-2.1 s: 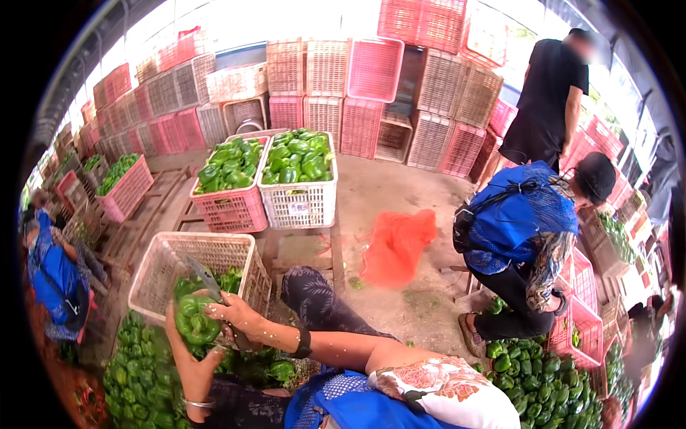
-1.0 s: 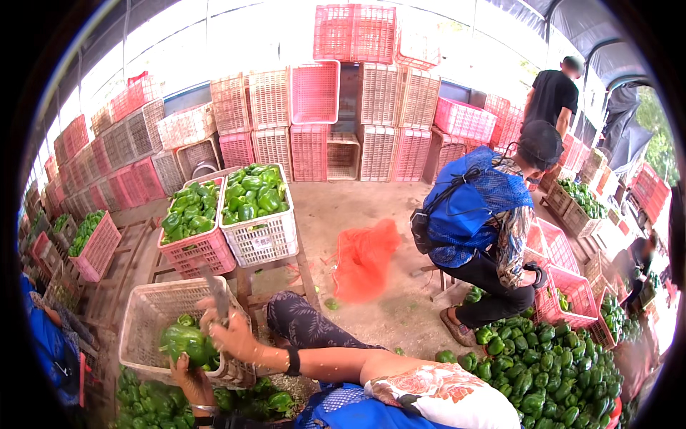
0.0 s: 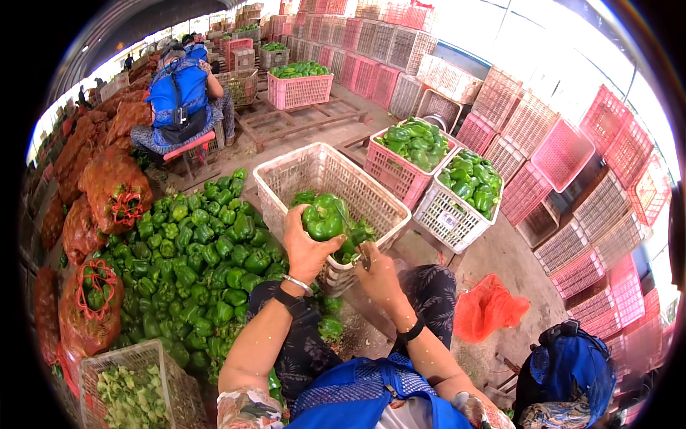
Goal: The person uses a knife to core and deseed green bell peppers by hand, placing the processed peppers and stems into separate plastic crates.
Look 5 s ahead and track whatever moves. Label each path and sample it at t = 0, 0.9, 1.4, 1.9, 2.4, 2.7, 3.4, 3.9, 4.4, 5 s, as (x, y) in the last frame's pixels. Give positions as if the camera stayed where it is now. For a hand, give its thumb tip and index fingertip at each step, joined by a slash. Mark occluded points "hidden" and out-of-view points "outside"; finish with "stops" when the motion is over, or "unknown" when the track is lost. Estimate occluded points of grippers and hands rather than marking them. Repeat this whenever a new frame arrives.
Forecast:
knife: (358, 247) (349, 242) hidden hidden hidden (312, 208) (366, 210) (400, 212) (387, 210) (378, 218)
green bell pepper: (325, 219) (295, 205) (332, 237) (333, 249) (333, 231) (319, 240) (336, 256) (350, 235) (356, 239) (349, 241)
left hand: (339, 238)/(311, 211) (280, 209)/(283, 200) (327, 233)/(326, 213) (314, 240)/(326, 230) (309, 225)/(330, 212) (304, 218)/(321, 217) (325, 242)/(332, 232) (340, 196)/(336, 187) (363, 227)/(365, 223) (358, 229)/(357, 226)
right hand: (359, 265)/(362, 248) (360, 259)/(364, 246) (342, 255)/(353, 215) (353, 256)/(355, 230) (385, 212)/(400, 192) (330, 245)/(331, 212) (356, 250)/(359, 225) (376, 232)/(380, 220) (367, 233)/(372, 226) (362, 241)/(366, 242)

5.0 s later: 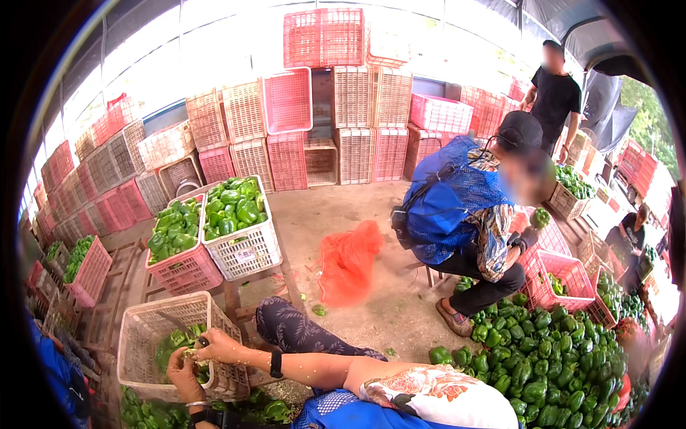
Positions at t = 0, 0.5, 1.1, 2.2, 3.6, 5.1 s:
knife: (185, 330) (174, 318) (157, 299) (140, 363) (191, 356) hidden
green bell pepper: hidden hidden hidden hidden (148, 371) (164, 391)
pale pepper core with stem: (194, 352) (199, 331) (144, 305) hidden hidden hidden
left hand: (186, 352)/(185, 350) (167, 357)/(147, 347) outside outside (170, 373)/(132, 369) (166, 401)/(149, 388)
right hand: (195, 357)/(201, 352) (210, 311)/(210, 308) (147, 304)/(149, 298) (170, 400)/(161, 392) (196, 363)/(179, 351) (187, 375)/(164, 350)

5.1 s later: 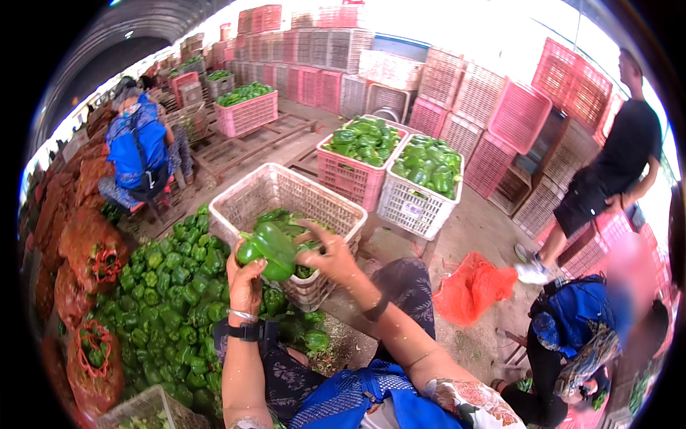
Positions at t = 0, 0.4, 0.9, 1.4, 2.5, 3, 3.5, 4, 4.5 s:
knife: hidden hidden hidden (274, 249) (350, 209) (371, 211) (133, 289) (333, 212) (325, 230)
green bell pepper: (269, 251) (285, 271) (257, 257) (270, 264) (300, 255) hidden hidden hidden hidden
pale pepper core with stem: hidden hidden hidden hidden (334, 227) (358, 209) hidden hidden hidden
left hand: (262, 260)/(254, 237) (278, 274)/(273, 247) (238, 260)/(249, 234) (258, 256)/(265, 243) (280, 237)/(284, 231) (210, 297)/(205, 291) (247, 409)/(246, 406) (268, 369)/(252, 376) (268, 366)/(246, 366)
right hand: (306, 259)/(305, 223) (299, 278)/(297, 240) (330, 241)/(337, 225) (279, 265)/(275, 237) (322, 229)/(324, 226) (355, 203)/(348, 206) (159, 331)/(148, 319) (323, 245)/(316, 231) (320, 267)/(315, 260)

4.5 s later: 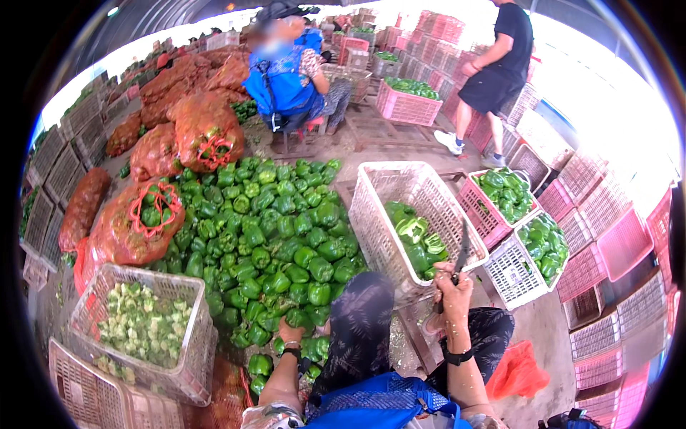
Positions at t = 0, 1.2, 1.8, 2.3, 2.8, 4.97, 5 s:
knife: (462, 249) (411, 241) (421, 250) (446, 252) (472, 254) (477, 236) (484, 239)
green bell pepper: (299, 321) (396, 217) (421, 237) (419, 243) (426, 267) (407, 260) (412, 247)
left hand: (305, 328)/(285, 316) (392, 237)/(381, 201) (413, 241)/(409, 214) (409, 246)/(410, 219) (411, 254)/(418, 236) (410, 244)/(409, 235) (411, 236)/(409, 228)
right hand: (440, 275)/(439, 268) (411, 271)/(412, 256) (414, 279)/(415, 272) (424, 264)/(447, 228) (447, 276)/(453, 254) (452, 249)/(460, 249) (458, 248)/(464, 249)

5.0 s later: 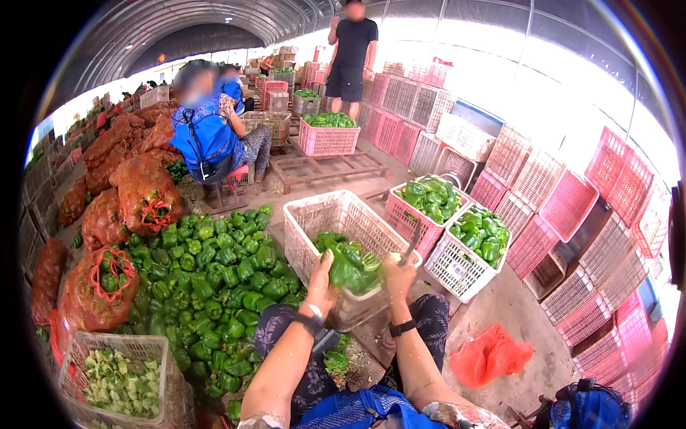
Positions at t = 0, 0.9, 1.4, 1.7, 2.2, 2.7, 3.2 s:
knife: (412, 245) (164, 281) (367, 251) (347, 235) (342, 273) (322, 289) hidden
green bell pepper: hidden hidden hidden hidden (244, 314) (306, 275) (328, 275)
pale pepper core with stem: (393, 260) (112, 370) hidden hidden hidden hidden hidden
left hand: (339, 259)/(338, 252) (238, 410)/(234, 408) (274, 419)/(263, 412) (268, 414)/(255, 410) (229, 330)/(234, 324) (291, 283)/(299, 272) (315, 282)/(323, 274)
right hand: (388, 259)/(395, 259) (193, 324)/(182, 306) (354, 247)/(352, 232) (342, 265)/(341, 259) (341, 299)/(335, 284) (337, 305)/(335, 294) (346, 290)/(350, 278)

